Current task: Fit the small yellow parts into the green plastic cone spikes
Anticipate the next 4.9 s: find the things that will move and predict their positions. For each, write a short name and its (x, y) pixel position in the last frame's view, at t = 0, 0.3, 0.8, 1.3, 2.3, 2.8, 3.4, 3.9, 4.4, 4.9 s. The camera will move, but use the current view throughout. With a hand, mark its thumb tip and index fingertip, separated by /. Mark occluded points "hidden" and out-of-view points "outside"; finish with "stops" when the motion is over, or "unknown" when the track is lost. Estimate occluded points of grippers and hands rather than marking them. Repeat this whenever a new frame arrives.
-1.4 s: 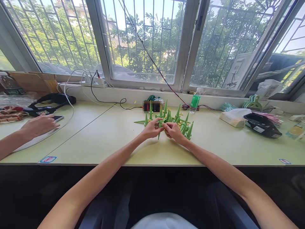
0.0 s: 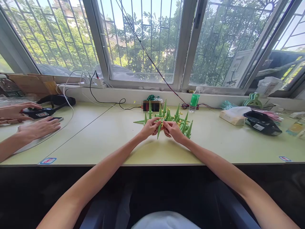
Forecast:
green plastic cone spike: (159, 129) (161, 131) (161, 132) (160, 133) (160, 132) (153, 116) (153, 118) hidden hidden hidden
green plastic cone spike: hidden hidden hidden hidden hidden hidden hidden (154, 128) (155, 131) (155, 134)
left hand: (163, 121)/(163, 121) (164, 123)/(166, 121) (165, 128)/(168, 122) (164, 128)/(168, 123) (162, 132)/(167, 122) (158, 122)/(156, 114) (154, 123)/(155, 114) (155, 130)/(156, 124) (156, 133)/(157, 127) (157, 130)/(157, 126)
right hand: (163, 121)/(164, 129) (163, 121)/(165, 129) (162, 122)/(166, 130) (163, 122)/(165, 130) (162, 123)/(165, 131) (159, 127)/(158, 130) (158, 136)/(152, 135) (160, 133)/(159, 134) (163, 132)/(162, 133) (162, 127)/(160, 127)

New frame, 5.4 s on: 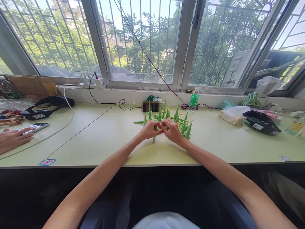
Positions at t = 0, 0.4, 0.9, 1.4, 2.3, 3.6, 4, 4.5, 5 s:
green plastic cone spike: (154, 137) (154, 137) (154, 137) (154, 137) (159, 134) (158, 128) (157, 129) stops
left hand: (163, 131)/(159, 131) (163, 130)/(159, 130) (161, 127)/(160, 129) (160, 127)/(159, 129) (160, 127)/(157, 129) (160, 119)/(157, 121) (161, 119)/(157, 122) stops

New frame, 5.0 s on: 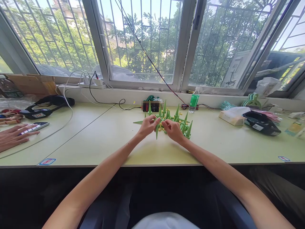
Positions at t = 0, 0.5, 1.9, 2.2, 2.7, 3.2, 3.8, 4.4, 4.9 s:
left hand: (162, 120)/(159, 123) (162, 120)/(159, 123) (162, 121)/(158, 124) (163, 122)/(159, 124) (163, 121)/(158, 124) (163, 121)/(159, 124) (165, 127)/(161, 123) (165, 127)/(160, 122) (165, 129)/(160, 123)

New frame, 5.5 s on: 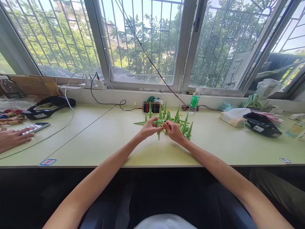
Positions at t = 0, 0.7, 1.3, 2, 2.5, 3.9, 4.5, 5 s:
green plastic cone spike: (159, 129) (159, 129) (159, 129) (160, 128) (160, 128) (159, 126) (160, 127) (158, 121)
left hand: (165, 129)/(160, 124) (166, 129)/(161, 124) (165, 129)/(161, 123) (164, 129)/(162, 123) (164, 129)/(162, 123) (164, 126)/(163, 127) (165, 128)/(164, 130) (163, 123)/(160, 124)
right hand: (163, 123)/(166, 129) (163, 123)/(166, 130) (164, 123)/(169, 131) (164, 121)/(168, 133) stops

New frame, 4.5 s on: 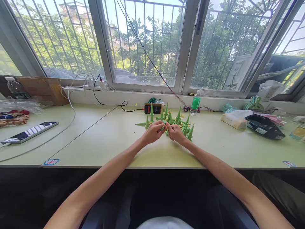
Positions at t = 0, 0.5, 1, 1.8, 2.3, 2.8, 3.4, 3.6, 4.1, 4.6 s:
green plastic cone spike: (162, 128) (160, 122) (153, 115) stops
left hand: (167, 129)/(166, 131) (165, 124)/(162, 125) (155, 120)/(153, 120) (156, 126)/(153, 125) (154, 122)/(152, 120) (165, 130)/(160, 134) (164, 131)/(158, 135) (164, 131)/(158, 135) (165, 130)/(161, 134) (167, 133)/(165, 130)
right hand: (165, 123)/(171, 136) (166, 121)/(171, 135) (161, 130)/(170, 137) (160, 133)/(168, 139) (162, 131)/(163, 134) (172, 120)/(173, 117) (168, 123)/(168, 125) (168, 123)/(168, 125) (169, 121)/(169, 125) (167, 123)/(167, 128)

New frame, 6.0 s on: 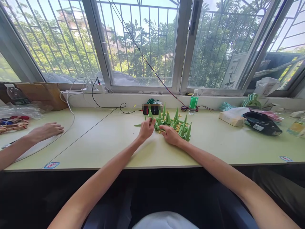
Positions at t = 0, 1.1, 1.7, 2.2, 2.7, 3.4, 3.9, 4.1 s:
left hand: (155, 119)/(153, 125) (159, 123)/(156, 127) (161, 125)/(157, 130) (162, 126)/(158, 130) (161, 127)/(160, 126) stops
right hand: (162, 133)/(157, 127) (174, 128)/(172, 129) (174, 134)/(170, 129) (169, 131)/(166, 129) (166, 127)/(163, 128) (165, 127)/(163, 129) stops

